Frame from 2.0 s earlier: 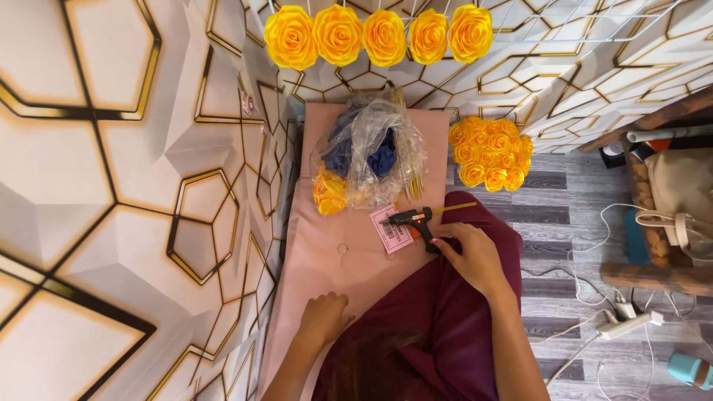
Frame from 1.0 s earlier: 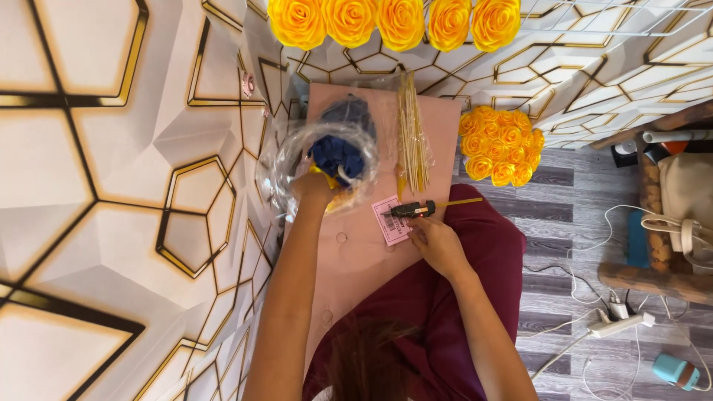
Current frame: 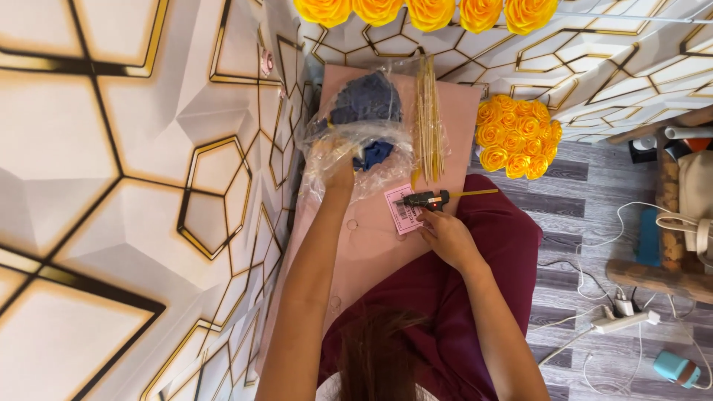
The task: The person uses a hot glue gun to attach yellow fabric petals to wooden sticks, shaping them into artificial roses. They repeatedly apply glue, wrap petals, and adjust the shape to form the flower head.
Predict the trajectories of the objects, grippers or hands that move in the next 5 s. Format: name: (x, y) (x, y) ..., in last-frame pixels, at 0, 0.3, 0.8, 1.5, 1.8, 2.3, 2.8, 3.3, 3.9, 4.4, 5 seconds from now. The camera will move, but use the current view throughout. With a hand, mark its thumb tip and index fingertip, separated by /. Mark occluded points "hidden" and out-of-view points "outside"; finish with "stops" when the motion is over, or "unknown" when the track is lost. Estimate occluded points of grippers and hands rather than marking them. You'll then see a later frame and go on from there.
black hot glue gun: (427, 199) (427, 199) (427, 199) (427, 199) (427, 199) (427, 199) (427, 199) (429, 199) (462, 187) (443, 198) (440, 200)
yellow fabric petal: hidden hidden (398, 201) (358, 215) (374, 224) (362, 212) (385, 206) (397, 207) (387, 191) (397, 201) (398, 202)
thin wooden stick: hidden hidden hidden hidden hidden hidden (411, 222) (371, 219) (363, 174) (382, 176) (385, 175)
left hand: (346, 141)/(330, 128) (373, 166)/(369, 161) (403, 218)/(395, 221) (360, 220)/(361, 217) (377, 237)/(376, 226) (364, 221)/(365, 214) (383, 213)/(384, 210) (388, 217)/(394, 213) (377, 195)/(382, 197) (386, 201)/(395, 196) (389, 200)/(397, 194)
right hand: (422, 229)/(418, 221) (423, 228)/(417, 219) (402, 204)/(401, 190) (432, 176)/(436, 168) (421, 172)/(428, 170) (426, 176)/(433, 176) (427, 242)/(432, 224) (424, 217)/(447, 212) (452, 204)/(462, 196) (443, 208)/(464, 199) (442, 213)/(463, 201)

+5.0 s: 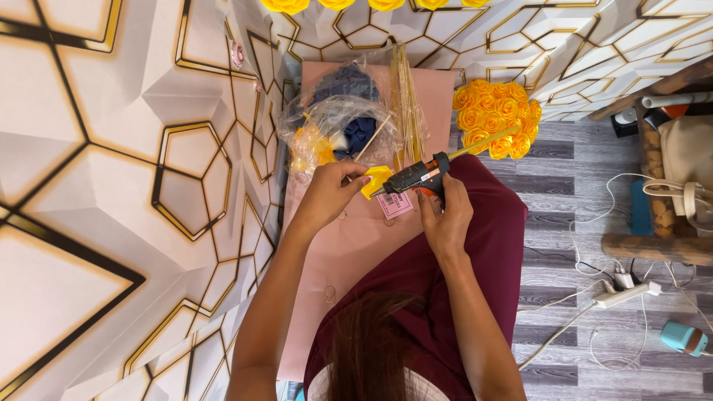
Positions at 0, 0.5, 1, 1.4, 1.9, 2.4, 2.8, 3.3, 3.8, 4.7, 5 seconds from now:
left hand: (366, 178)/(374, 172) (367, 179)/(376, 174) (366, 178)/(373, 172) (365, 178)/(373, 173) (367, 182)/(374, 177) (366, 187)/(374, 180) (362, 187)/(370, 180) (363, 190)/(370, 182) (361, 190)/(369, 184) stops
right hand: (421, 189)/(439, 174) (419, 190)/(438, 177) (421, 191)/(439, 178) (420, 192)/(436, 179) (422, 191)/(439, 178) (427, 190)/(443, 179) (429, 188)/(447, 176) (435, 186)/(453, 175) (437, 186)/(454, 175) (404, 194)/(425, 183) (409, 199)/(427, 191)

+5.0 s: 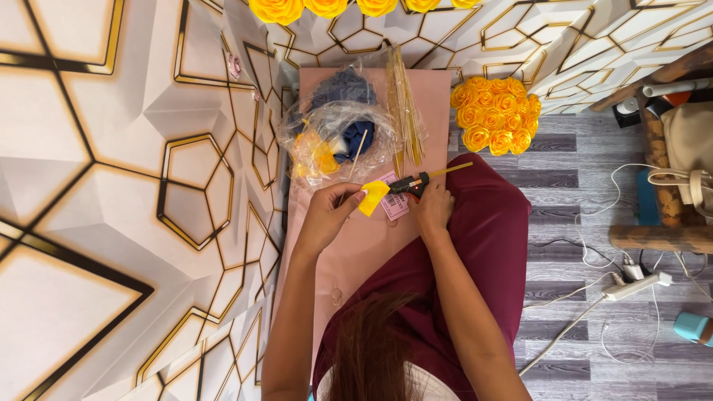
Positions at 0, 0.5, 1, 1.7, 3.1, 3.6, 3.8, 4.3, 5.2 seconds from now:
yellow fabric petal: (373, 196) (412, 223) (388, 204) (400, 209) (410, 226) (415, 225) (411, 223) (408, 221) (405, 222)
thin wooden stick: (353, 169) (400, 190) (466, 215) (443, 228) (493, 229) (494, 221) (489, 211) (485, 208) (484, 208)
left hand: (363, 195)/(371, 191) (401, 219)/(408, 218) (376, 204)/(384, 198) (386, 206)/(396, 197) (418, 204)/(426, 213) (420, 211)/(428, 211) (414, 206)/(422, 208) (406, 205)/(418, 207) (403, 208)/(415, 207)
right hand: (411, 199)/(429, 191) (410, 180)/(391, 172) (476, 163)/(460, 154) (432, 217)/(421, 196) (446, 221)/(423, 209) (445, 215)/(426, 213) (434, 209)/(419, 202) (428, 206)/(417, 200) (423, 211)/(418, 207)

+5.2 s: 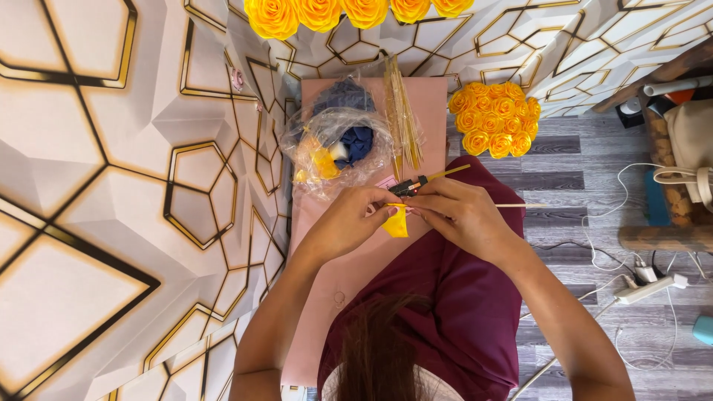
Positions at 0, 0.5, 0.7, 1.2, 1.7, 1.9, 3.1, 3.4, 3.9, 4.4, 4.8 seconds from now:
yellow fabric petal: (397, 221) (395, 212) (396, 214) (385, 218) (385, 221) (384, 225) (381, 230) (381, 235) (386, 233) (390, 234) (390, 238)
thin wooden stick: (472, 205) (478, 195) (478, 195) (468, 197) (464, 198) (463, 199) (457, 190) (462, 195) (472, 200) (479, 207) (478, 210)
left hand: (394, 207)/(407, 206) (392, 207)/(405, 198) (393, 206)/(403, 198) (385, 201)/(395, 199) (382, 207)/(393, 204) (384, 209)/(394, 208) (380, 213)/(392, 215) (380, 219)/(393, 221) (390, 222)/(398, 221) (393, 224)/(399, 227) (395, 230)/(403, 233)
right hand: (414, 209)/(409, 205) (416, 198)/(408, 200) (417, 198)/(408, 198) (410, 198)/(398, 193) (407, 203)/(396, 201) (406, 204)/(395, 202) (411, 208)/(403, 205) (416, 217)/(403, 208) (419, 214)/(420, 210) (436, 217)/(423, 205) (441, 220)/(417, 203)

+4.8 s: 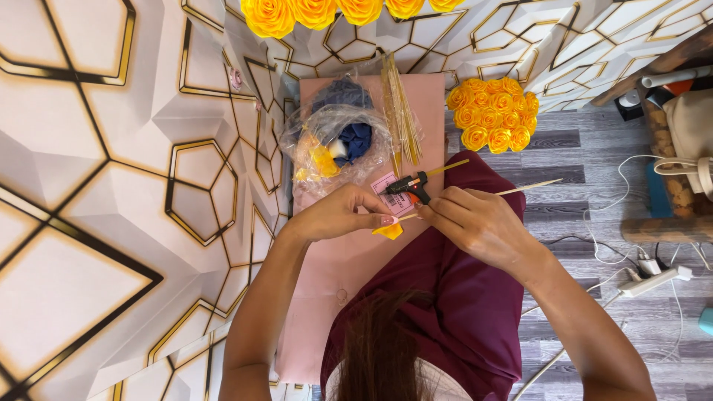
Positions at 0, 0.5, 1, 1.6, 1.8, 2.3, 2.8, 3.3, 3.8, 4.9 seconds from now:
yellow fabric petal: (389, 231) (389, 230) (388, 231) (393, 222) (394, 224) (400, 218) (404, 236) (421, 269) (423, 272) (388, 220)
thin wooden stick: (476, 199) (460, 193) (464, 189) (460, 208) (457, 210) (439, 213) (434, 231) (442, 271) (445, 273) (406, 243)
left hand: (394, 223)/(402, 225) (390, 221)/(398, 224) (393, 223)/(399, 226) (380, 208)/(399, 213) (380, 224)/(402, 218) (404, 228)/(413, 214) (412, 239)/(413, 228) (430, 273)/(433, 258) (432, 279)/(431, 262) (401, 227)/(396, 228)
right hand: (438, 211)/(415, 195) (421, 211)/(422, 208) (428, 215)/(419, 204) (436, 216)/(427, 202) (433, 209)/(425, 203) (431, 212)/(427, 206) (427, 230)/(425, 224) (448, 264)/(447, 260) (446, 273)/(451, 270) (408, 251)/(395, 246)

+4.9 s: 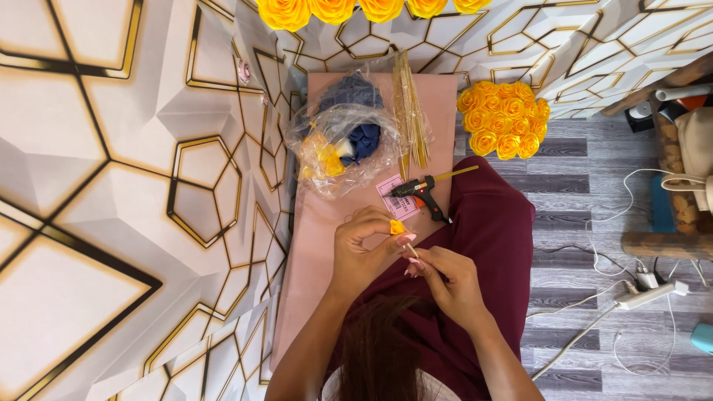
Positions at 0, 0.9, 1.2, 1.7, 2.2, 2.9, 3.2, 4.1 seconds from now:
yellow fabric petal: (397, 227) (366, 241) (333, 241) (309, 221) (307, 213) (313, 215) (315, 216) (340, 169)
thin wooden stick: (414, 253) (383, 270) (361, 275) (337, 261) (323, 255) (318, 248) (319, 248) (346, 201)
left hand: (411, 237)/(406, 238) (381, 247)/(378, 250) (348, 248)/(358, 258) (327, 238)/(345, 248) (319, 232)/(337, 240) (319, 233)/(337, 243) (320, 234)/(337, 244) (365, 193)/(363, 186)
right hand: (416, 260)/(402, 255) (388, 272)/(378, 262) (366, 187)/(361, 177) (351, 154)/(350, 145) (365, 150)/(367, 151) (326, 161)/(327, 160) (329, 164)/(330, 164) (382, 181)/(381, 170)

